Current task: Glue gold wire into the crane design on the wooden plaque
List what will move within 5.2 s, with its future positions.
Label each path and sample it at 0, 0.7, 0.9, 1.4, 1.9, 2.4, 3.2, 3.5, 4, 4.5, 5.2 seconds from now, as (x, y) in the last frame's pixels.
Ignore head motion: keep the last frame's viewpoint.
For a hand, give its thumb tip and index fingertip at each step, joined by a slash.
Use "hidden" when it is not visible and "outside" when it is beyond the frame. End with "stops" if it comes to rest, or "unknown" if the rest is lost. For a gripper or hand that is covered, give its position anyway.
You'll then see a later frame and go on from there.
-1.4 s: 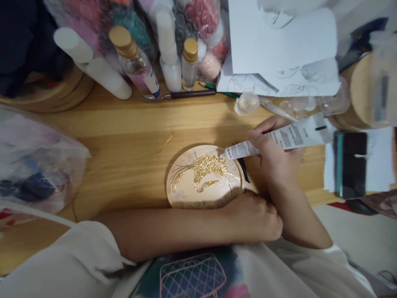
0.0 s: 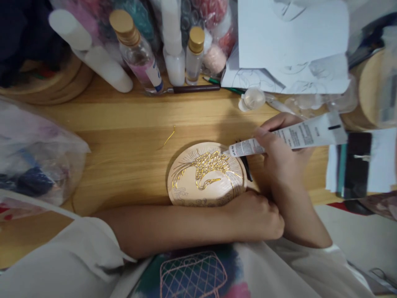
white glue tube: (289, 137) (289, 138) (290, 138) (292, 135) (284, 127) (290, 124) (279, 134) (274, 138) stops
small white glue cap: hidden hidden hidden hidden hidden (167, 124) (210, 145) (226, 153) (256, 159) stops
left hand: (269, 214)/(260, 218) (270, 214)/(261, 219) (270, 215)/(261, 219) (268, 213)/(260, 217) (242, 193)/(253, 199) (192, 121)/(152, 107) (215, 137)/(198, 138) (247, 140)/(217, 145) (279, 138)/(235, 144) (274, 140)/(236, 146) (273, 136)/(237, 145)
right hand: (252, 130)/(259, 137) (253, 129)/(260, 137) (253, 129)/(261, 137) (260, 121)/(265, 132) (296, 106)/(291, 125) (302, 97)/(300, 122) (291, 112)/(285, 133) (289, 112)/(270, 128) (303, 114)/(272, 134) (295, 110)/(268, 132) (297, 113)/(270, 131)

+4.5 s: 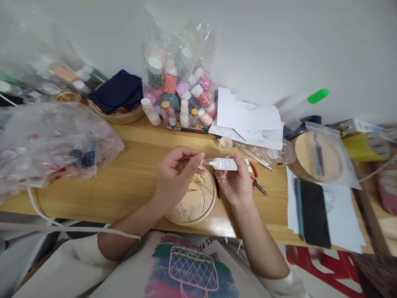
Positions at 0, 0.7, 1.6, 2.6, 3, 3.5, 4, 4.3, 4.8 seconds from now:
white glue tube: (228, 165) (227, 164) (232, 165) (178, 141) (171, 141) stops
small white glue cap: (203, 161) (202, 161) (205, 160) (153, 146) (139, 142) stops
black tweezers: (217, 185) (217, 185) (217, 185) (218, 171) (257, 200) (246, 170) (229, 162) (225, 163) (224, 161)
left hand: (208, 153)/(199, 158) (208, 152)/(199, 157) (201, 156)/(200, 159) (171, 144)/(169, 144) (189, 176)/(189, 175) (225, 233)/(235, 219) (228, 238)/(236, 223) (230, 239)/(238, 226) (228, 239)/(235, 223)
right hand: (234, 148)/(225, 160) (233, 150)/(226, 159) (234, 150)/(227, 159) (215, 171)/(213, 167) (255, 175)/(248, 173) (221, 162)/(223, 164) (209, 159)/(215, 157) (208, 161)/(208, 159) (207, 159)/(208, 158)

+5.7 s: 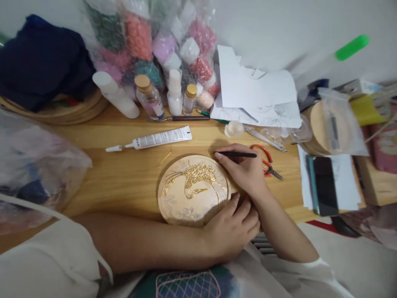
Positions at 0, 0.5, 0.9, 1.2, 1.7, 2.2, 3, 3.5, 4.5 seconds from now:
black tweezers: (236, 154) (237, 156) (244, 155) (242, 164) (237, 166) (236, 167) (236, 168) (246, 162) (240, 153)
left hand: (253, 230)/(256, 216) (254, 230)/(256, 215) (255, 229)/(257, 214) (255, 229)/(259, 214) (255, 228)/(259, 213) (256, 227)/(259, 213) (256, 228)/(260, 214) (255, 228)/(258, 213) (202, 200)/(205, 170)
right hand: (215, 154)/(215, 153) (215, 154)/(215, 154) (219, 154)/(222, 153) (217, 166)/(219, 165) (216, 168)/(215, 168) (216, 169)/(215, 169) (216, 169)/(215, 169) (219, 164)/(221, 161) (216, 155)/(220, 154)

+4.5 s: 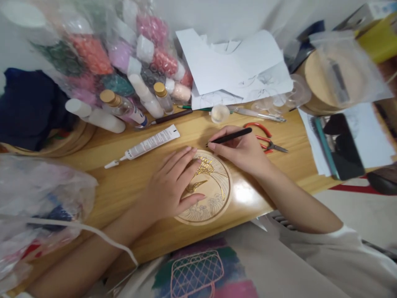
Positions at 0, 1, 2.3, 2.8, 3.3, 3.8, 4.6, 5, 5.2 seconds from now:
black tweezers: (230, 137) (229, 135) (231, 137) (230, 150) (229, 153) (228, 153) (228, 153) (229, 151) (241, 141)
left hand: (203, 191)/(201, 162) (110, 188)/(117, 188) (208, 190)/(202, 162) (210, 190)/(202, 161) (211, 191)/(203, 160) (210, 191)/(203, 161) (211, 190)/(202, 161) (210, 190)/(202, 161) (208, 187)/(200, 160)
right hand: (205, 146)/(210, 143) (204, 146)/(210, 143) (205, 143)/(209, 142) (209, 158)/(209, 157) (211, 159)/(207, 160) (211, 159)/(207, 159) (210, 159)/(206, 160) (210, 158)/(207, 158) (214, 147)/(214, 144)

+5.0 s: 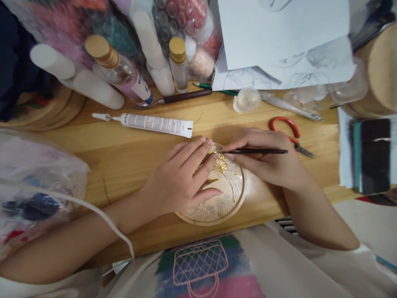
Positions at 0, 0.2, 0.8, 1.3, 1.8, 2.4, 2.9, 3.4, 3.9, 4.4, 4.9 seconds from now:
black tweezers: (254, 151) (276, 141) (265, 168) (246, 170) (247, 169) (263, 164) (257, 149) (252, 152) stops
right hand: (228, 155)/(224, 155) (236, 143)/(237, 139) (250, 165)/(247, 153) (236, 170)/(231, 165) (235, 170)/(230, 165) (244, 164)/(249, 161) (238, 154)/(239, 150) (237, 157)/(234, 154) stops

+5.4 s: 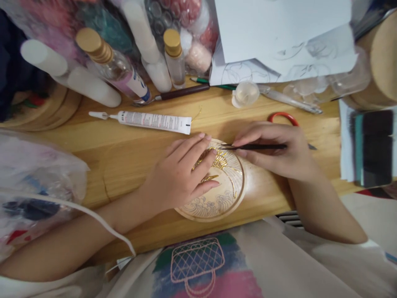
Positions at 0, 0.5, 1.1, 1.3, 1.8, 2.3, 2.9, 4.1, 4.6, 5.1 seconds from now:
black tweezers: (253, 147) (254, 146) (253, 146) (253, 146) (252, 146) (257, 140) (252, 163) (234, 159) stops
right hand: (237, 154)/(234, 150) (236, 153)/(235, 149) (236, 152)/(234, 149) (236, 152)/(234, 149) (235, 152)/(233, 149) (236, 147)/(238, 140) (243, 163)/(237, 149) (233, 160)/(228, 156) stops

